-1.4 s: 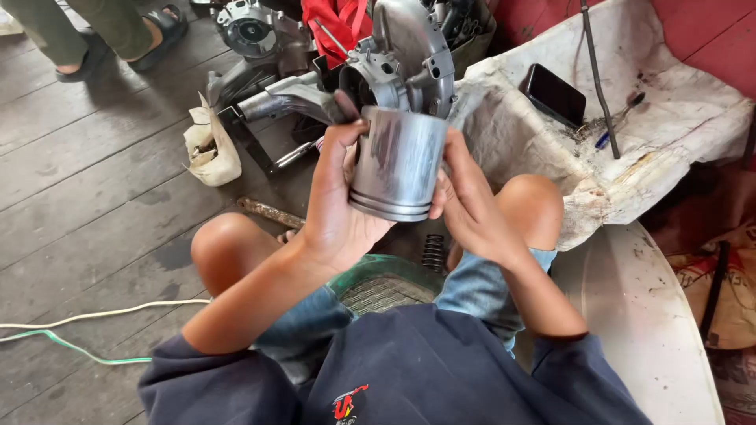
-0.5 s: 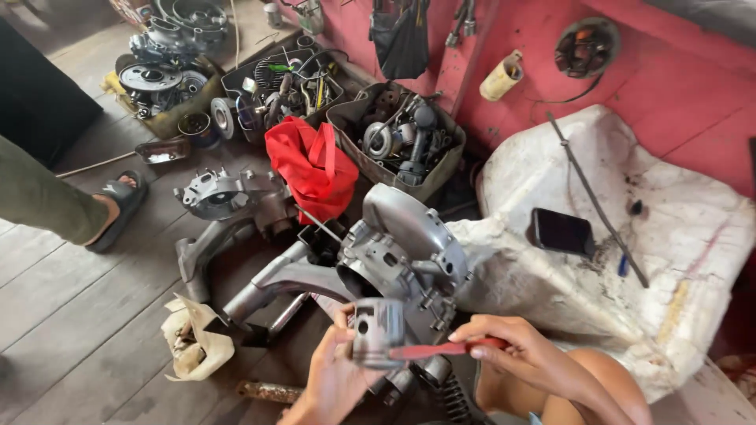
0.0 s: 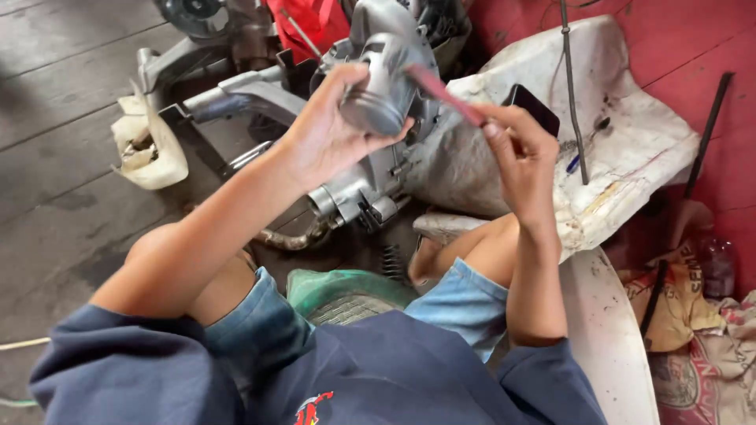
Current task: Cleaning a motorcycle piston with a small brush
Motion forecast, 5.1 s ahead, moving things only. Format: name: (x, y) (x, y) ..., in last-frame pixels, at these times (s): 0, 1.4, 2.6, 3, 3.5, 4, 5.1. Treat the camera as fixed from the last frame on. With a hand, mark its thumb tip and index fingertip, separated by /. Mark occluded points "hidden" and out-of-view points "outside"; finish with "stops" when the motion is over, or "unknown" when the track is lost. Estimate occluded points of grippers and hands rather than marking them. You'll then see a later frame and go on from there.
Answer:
silver metal piston: (384, 85) (353, 150) (354, 126) (342, 135) (345, 131) (359, 122) (361, 115)
small red-handled brush: (455, 103) (530, 81) (411, 118) (414, 100) (404, 121) (420, 99) (416, 110)
left hand: (365, 74)/(385, 76) (348, 137)/(370, 139) (352, 116)/(364, 116) (334, 114)/(348, 133) (339, 108)/(357, 127) (359, 101)/(372, 112) (353, 100)/(356, 104)
right hand: (487, 123)/(475, 110) (538, 93)/(539, 105) (415, 115)/(436, 93) (420, 94)/(448, 70) (408, 120)/(438, 82) (425, 97)/(456, 62) (418, 110)/(453, 71)

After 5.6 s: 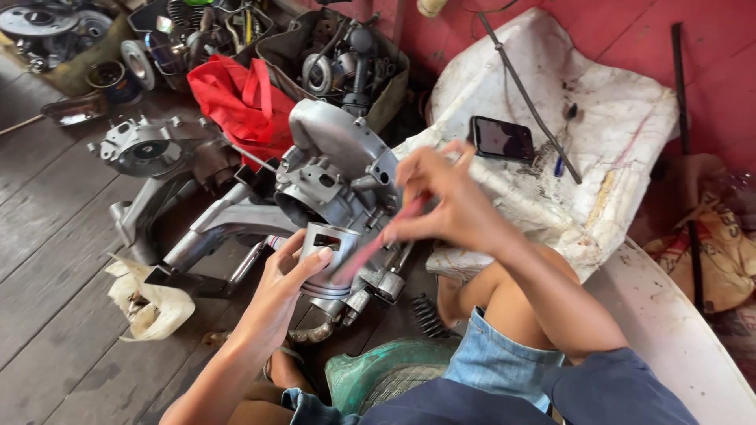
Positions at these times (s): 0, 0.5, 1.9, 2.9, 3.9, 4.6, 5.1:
silver metal piston: (327, 260) (342, 249) (415, 231) (381, 268) (375, 263) (312, 279) (308, 285)
small red-handled brush: (378, 243) (389, 238) (474, 201) (439, 235) (412, 227) (369, 235) (361, 287)
left hand: (331, 253)/(335, 236) (340, 240)/(347, 222) (415, 218)/(419, 211) (378, 253)/(390, 257) (362, 244)/(383, 238) (278, 265)/(324, 264) (274, 272)/(329, 260)
right hand: (382, 238)/(401, 186) (392, 240)/(408, 182) (478, 201)/(501, 151) (441, 230)/(462, 186) (414, 226)/(441, 190) (374, 233)/(385, 189) (366, 282)/(367, 236)

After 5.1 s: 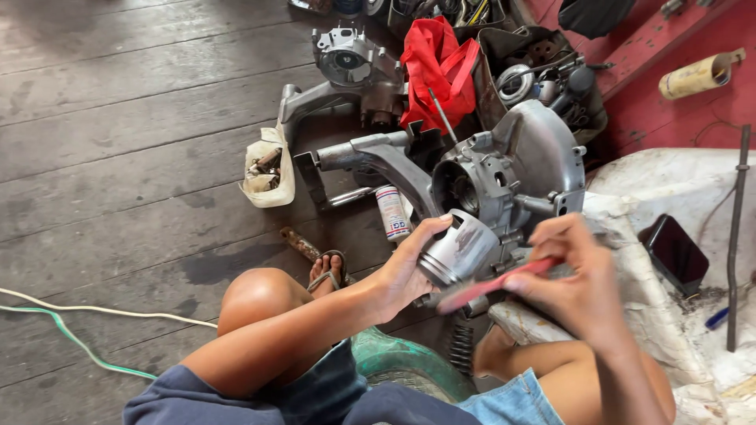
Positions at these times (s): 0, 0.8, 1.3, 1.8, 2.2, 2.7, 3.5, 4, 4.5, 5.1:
small red-handled brush: (496, 283) (497, 264) (512, 255) (487, 282) (495, 267) (532, 241) (496, 281) (519, 263) (528, 264) (555, 252)
left hand: (447, 219)/(484, 241) (440, 215)/(472, 239) (441, 217)/(460, 245) (442, 219)/(473, 236) (445, 220)/(472, 244) (441, 220)/(469, 245) (447, 219)/(482, 241) (447, 213)/(467, 252) (459, 219)/(486, 250) (467, 210)/(494, 239)
right hand: (503, 282)/(536, 245) (503, 265)/(536, 232) (516, 257)/(549, 232) (496, 282)/(526, 246) (504, 266)/(539, 229) (537, 238)/(574, 218) (502, 282)/(543, 246) (527, 266)/(564, 230) (536, 264)/(574, 237) (566, 252)/(611, 243)

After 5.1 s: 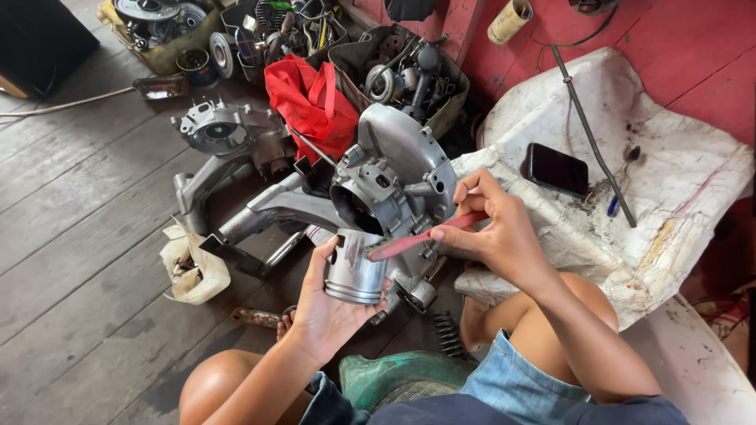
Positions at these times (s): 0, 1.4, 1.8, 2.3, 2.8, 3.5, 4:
silver metal piston: (357, 267) (349, 263) (346, 269) (348, 273) (349, 277) (348, 285) (348, 288)
small red-handled brush: (425, 236) (410, 239) (399, 275) (412, 246) (408, 263) (411, 263) (405, 302)
left hand: (336, 238)/(376, 248) (327, 235)/(365, 256) (327, 234)/(368, 257) (324, 246)/(365, 268) (324, 253)/(368, 262) (321, 253)/(371, 260) (322, 255)/(379, 278)
right hand: (432, 233)/(464, 207) (416, 241)/(432, 210) (401, 273)/(413, 234) (415, 247)/(431, 211) (410, 262)/(427, 230) (414, 255)/(429, 221) (412, 291)/(424, 247)

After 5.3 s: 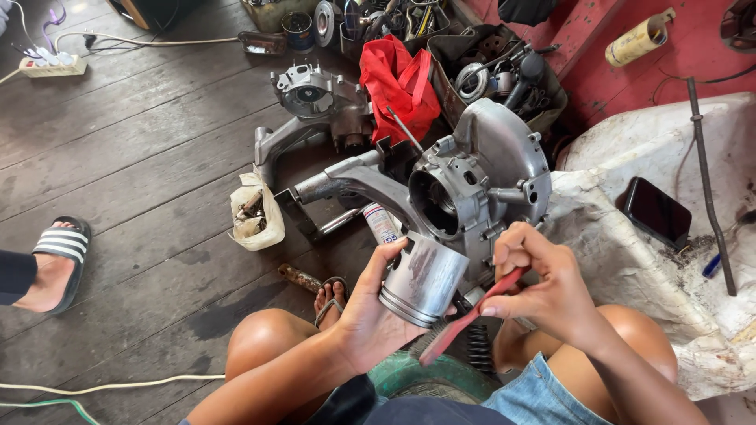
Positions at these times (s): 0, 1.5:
small red-handled brush: (472, 315) (494, 268)
right hand: (480, 308)/(503, 267) (500, 261)/(524, 237)

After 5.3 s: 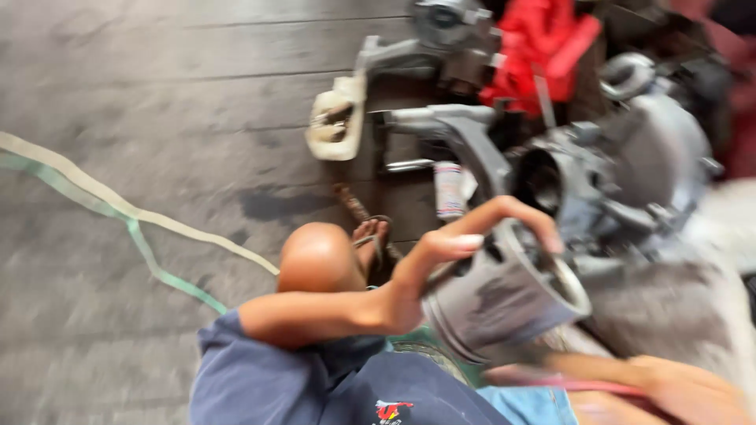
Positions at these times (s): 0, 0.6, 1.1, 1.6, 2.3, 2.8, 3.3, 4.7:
silver metal piston: (506, 295) (604, 286) (600, 285) (566, 275) (560, 268) (553, 258) (552, 253) (544, 268)
small red-handled brush: (567, 382) (603, 375) (704, 347) (641, 344) (648, 307) (566, 327) (575, 312) (627, 304)
left hand: (477, 241)/(547, 251) (594, 247)/(626, 245) (597, 256)/(610, 238) (568, 249)/(580, 229) (559, 240)/(577, 226) (544, 233)/(574, 214) (543, 219)/(568, 218) (531, 220)/(568, 236)
right hand: (548, 402)/(473, 383) (685, 419)/(628, 384) outside/(679, 359) (721, 399)/(651, 354) (667, 352)/(660, 332) (627, 361)/(601, 339) (623, 348)/(603, 321) (652, 358)/(630, 325)

